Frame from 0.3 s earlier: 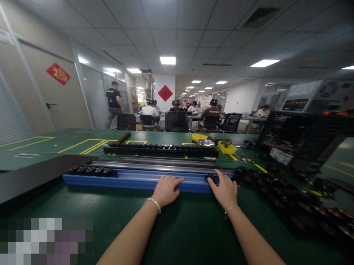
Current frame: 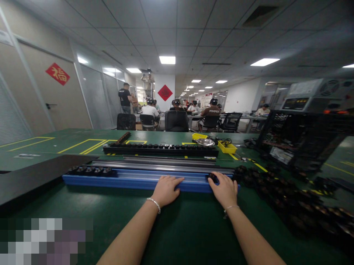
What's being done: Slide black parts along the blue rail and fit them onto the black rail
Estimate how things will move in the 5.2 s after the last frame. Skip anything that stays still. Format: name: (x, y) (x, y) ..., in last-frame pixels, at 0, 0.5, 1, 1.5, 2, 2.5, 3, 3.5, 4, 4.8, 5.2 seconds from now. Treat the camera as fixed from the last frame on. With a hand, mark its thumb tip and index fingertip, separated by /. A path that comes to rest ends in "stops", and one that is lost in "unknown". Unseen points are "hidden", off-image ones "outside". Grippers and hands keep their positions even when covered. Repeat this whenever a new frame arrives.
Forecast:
small black plastic part: (212, 177) (215, 178) (216, 178) (219, 178) (222, 178) (223, 178) (224, 178) (226, 178) (227, 178) (231, 179) (232, 179)
right hand: (211, 178)/(212, 174) (214, 179)/(215, 174) (215, 179)/(215, 174) (219, 178)/(219, 175) (220, 179)/(221, 174) (221, 179)/(222, 175) (222, 179)/(223, 174) (223, 179)/(224, 174) (224, 179)/(225, 174) (229, 180)/(230, 174) (230, 179)/(231, 174)

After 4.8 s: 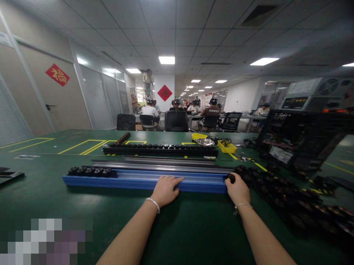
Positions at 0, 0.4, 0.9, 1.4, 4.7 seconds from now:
left hand: (178, 189)/(184, 178) (179, 189)/(184, 179) (178, 189)/(184, 179) (178, 189)/(184, 179) (123, 174)/(118, 171)

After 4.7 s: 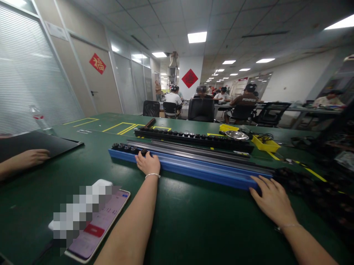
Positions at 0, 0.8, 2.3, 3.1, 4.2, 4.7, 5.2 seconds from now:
small black plastic part: (145, 153) (149, 154) (153, 154) (155, 154) (160, 155) (163, 155) (165, 155)
left hand: (153, 156)/(149, 153) (154, 156)/(152, 153) (154, 154)/(147, 151) (157, 155)/(150, 151) (162, 156)/(156, 152) (164, 157)/(159, 152) (166, 157)/(161, 152)

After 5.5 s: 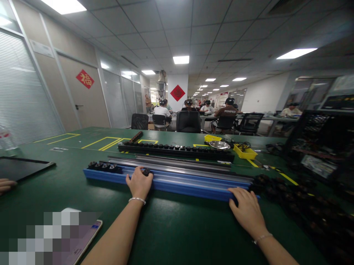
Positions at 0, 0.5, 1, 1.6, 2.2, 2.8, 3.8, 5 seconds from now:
small black plastic part: (145, 172) (148, 172) (149, 172) (151, 173) (153, 173) (158, 174) (161, 174) (164, 175)
left hand: (149, 173)/(144, 168) (151, 174)/(146, 168) (152, 174)/(147, 169) (154, 174)/(149, 169) (156, 174)/(152, 169) (161, 175)/(156, 170) (164, 175)/(159, 171) (167, 178)/(164, 173)

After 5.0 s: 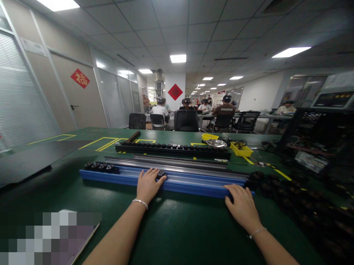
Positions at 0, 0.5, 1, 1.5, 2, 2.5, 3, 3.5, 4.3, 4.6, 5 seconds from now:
small black plastic part: (161, 174) (164, 175) (166, 175) (169, 176) (171, 176) (173, 177) (174, 176) (179, 177) (181, 177) (183, 177) (185, 177)
left hand: (164, 177)/(161, 172) (167, 178)/(164, 172) (169, 179)/(166, 172) (172, 180)/(168, 173) (174, 180)/(169, 173) (176, 181)/(170, 173) (174, 180)/(172, 178) (177, 184)/(176, 180) (178, 186)/(178, 181) (179, 187)/(180, 181) (179, 189)/(181, 180)

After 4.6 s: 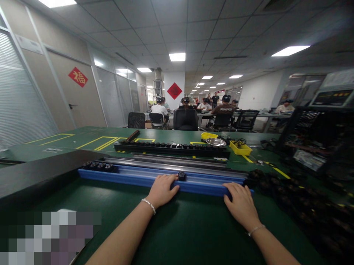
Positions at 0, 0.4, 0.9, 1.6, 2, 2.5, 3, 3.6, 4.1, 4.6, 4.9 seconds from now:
small black plastic part: (182, 176) (184, 176) (184, 177) (186, 177) (186, 176) (187, 177) (190, 177) (193, 178) (193, 177) (194, 177) (198, 178)
left hand: (178, 186)/(179, 179) (179, 188)/(181, 179) (179, 191)/(181, 180) (180, 194)/(182, 181) stops
right hand: (227, 194)/(223, 186) (227, 194)/(223, 186) (213, 198)/(206, 184) (198, 193)/(189, 181) (199, 192)/(189, 181) (200, 192)/(191, 181) (201, 192)/(193, 181) (203, 190)/(196, 181) (204, 190)/(197, 182) (205, 190)/(197, 182) (207, 189)/(201, 182)

